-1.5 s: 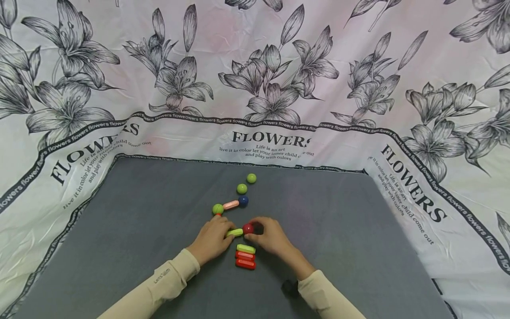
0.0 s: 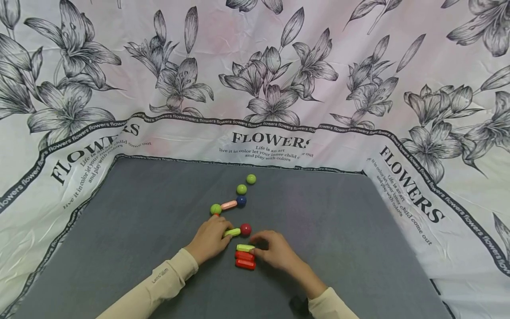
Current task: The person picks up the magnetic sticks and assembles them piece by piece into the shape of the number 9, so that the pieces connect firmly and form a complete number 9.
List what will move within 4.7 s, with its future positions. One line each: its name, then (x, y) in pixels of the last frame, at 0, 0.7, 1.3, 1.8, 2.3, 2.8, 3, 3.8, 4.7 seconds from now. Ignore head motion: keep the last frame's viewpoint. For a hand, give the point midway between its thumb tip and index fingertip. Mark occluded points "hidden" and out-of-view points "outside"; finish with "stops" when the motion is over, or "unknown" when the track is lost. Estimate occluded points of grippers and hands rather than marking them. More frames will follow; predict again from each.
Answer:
lime green magnetic stick: (245, 247) (247, 247) (258, 216) (250, 210) (246, 213) (247, 209) (246, 211) (245, 215) (244, 218)
left hand: (237, 233) (237, 232) (239, 225) (238, 206) (238, 205) (235, 208) stops
right hand: (254, 245) (254, 247) (264, 220) (257, 212) (255, 212) (256, 210) (254, 211) (252, 216) (247, 219)

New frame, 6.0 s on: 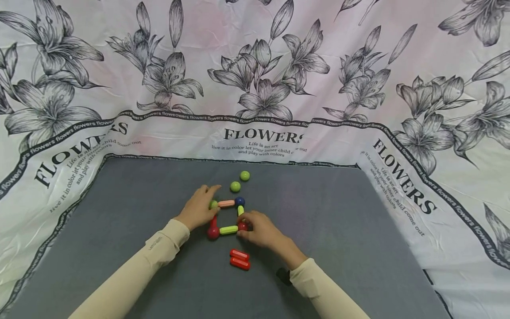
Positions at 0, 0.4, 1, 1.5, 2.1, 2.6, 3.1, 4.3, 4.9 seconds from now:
red magnetic ball: (242, 227) (248, 226) (254, 226) (255, 227) (255, 226) (255, 226) hidden hidden hidden
lime green magnetic stick: (229, 229) (234, 229) (241, 227) stops
lime green magnetic stick: (241, 211) (247, 211) (255, 211) stops
blue magnetic ball: (240, 202) (246, 201) (255, 202) stops
pink magnetic stick: (226, 203) (233, 202) (241, 202) stops
green magnetic ball: (214, 205) (219, 204) (228, 201) stops
red magnetic ball: (213, 233) (219, 230) (226, 227) stops
red magnetic stick: (214, 222) (219, 217) (227, 214) stops
red magnetic stick: (240, 255) (240, 255) (240, 255) (240, 255) (240, 255) (240, 255) (239, 256) (215, 250) (222, 247)
left hand: (225, 197) (227, 221) (233, 218) (238, 228) (242, 246) (244, 251) (241, 251) (216, 246) (224, 245)
right hand: (241, 228) (247, 226) (253, 226) (254, 225) (255, 226) (255, 226) (248, 217) (239, 222) (238, 224)

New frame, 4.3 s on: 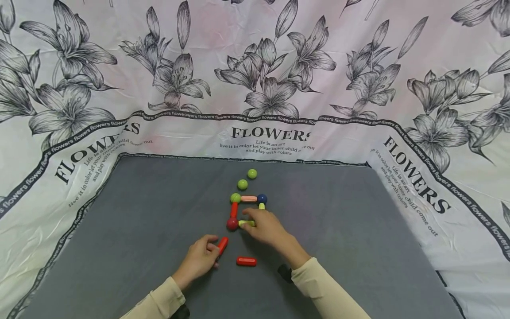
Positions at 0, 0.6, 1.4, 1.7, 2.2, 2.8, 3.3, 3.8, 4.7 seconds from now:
red magnetic stick: (222, 246) (229, 243) stops
left hand: (223, 242) (231, 241) (232, 240) (231, 238) (233, 235) (235, 235) (235, 235) (227, 219) (247, 176)

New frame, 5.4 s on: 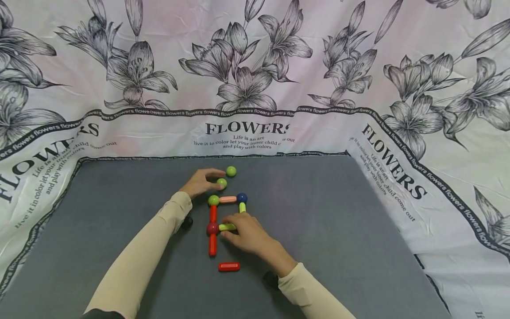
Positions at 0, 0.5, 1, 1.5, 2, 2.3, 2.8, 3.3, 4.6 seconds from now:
green magnetic ball: (222, 183) (221, 183) (219, 185) (203, 186) (177, 209) (178, 232) (190, 251) (193, 254) (201, 262)
left hand: (229, 180) (230, 181) (227, 181) (211, 182) (185, 203) (185, 226) (198, 243) (201, 246) (210, 251)
right hand: (226, 228) (226, 228) (227, 228) (224, 227) (217, 229) (215, 232) (210, 237) (213, 238) (215, 239)

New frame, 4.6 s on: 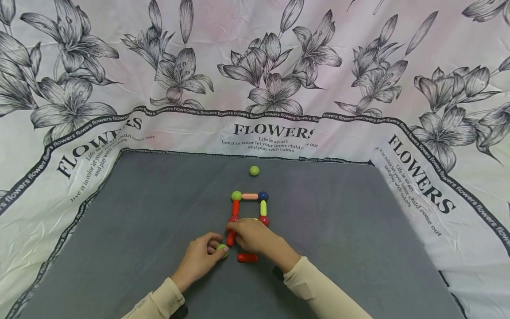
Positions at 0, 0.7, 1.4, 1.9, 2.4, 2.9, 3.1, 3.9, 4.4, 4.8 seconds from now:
green magnetic ball: (222, 251) (228, 250) (233, 251) stops
left hand: (231, 242) (235, 240) (239, 239) (239, 239) (239, 240) (241, 240) (241, 240) (241, 240) (241, 240) (237, 239)
right hand: (236, 232) (236, 232) (239, 232) (250, 257) (251, 255) (251, 253) (251, 253) (248, 254) (244, 254) (239, 249)

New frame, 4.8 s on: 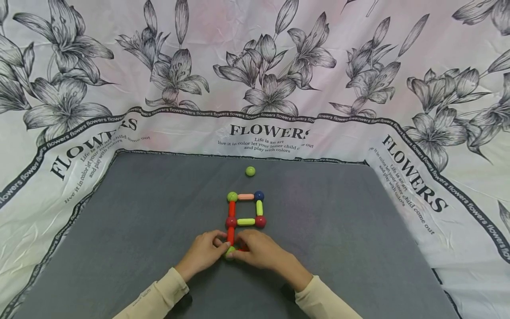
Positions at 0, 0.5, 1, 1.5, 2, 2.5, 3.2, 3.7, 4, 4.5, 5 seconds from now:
red magnetic stick: (231, 236) (230, 233) (232, 234) (234, 235) (233, 236) (236, 227) (244, 225) (250, 236) (255, 237) (259, 236) (260, 232)
green magnetic ball: (229, 253) (229, 254) (231, 254) (233, 254) (233, 257) (231, 244) (239, 243) (246, 253) (252, 256) (257, 255) (259, 251)
left hand: (234, 239) (230, 215) (235, 215) (236, 215) (235, 216) (229, 224) (248, 239) (249, 246) (253, 249) (255, 257) (256, 255)
right hand: (235, 249) (234, 238) (237, 239) (240, 241) (239, 243) (241, 231) (244, 226) (252, 239) (257, 240) (262, 240) (264, 237)

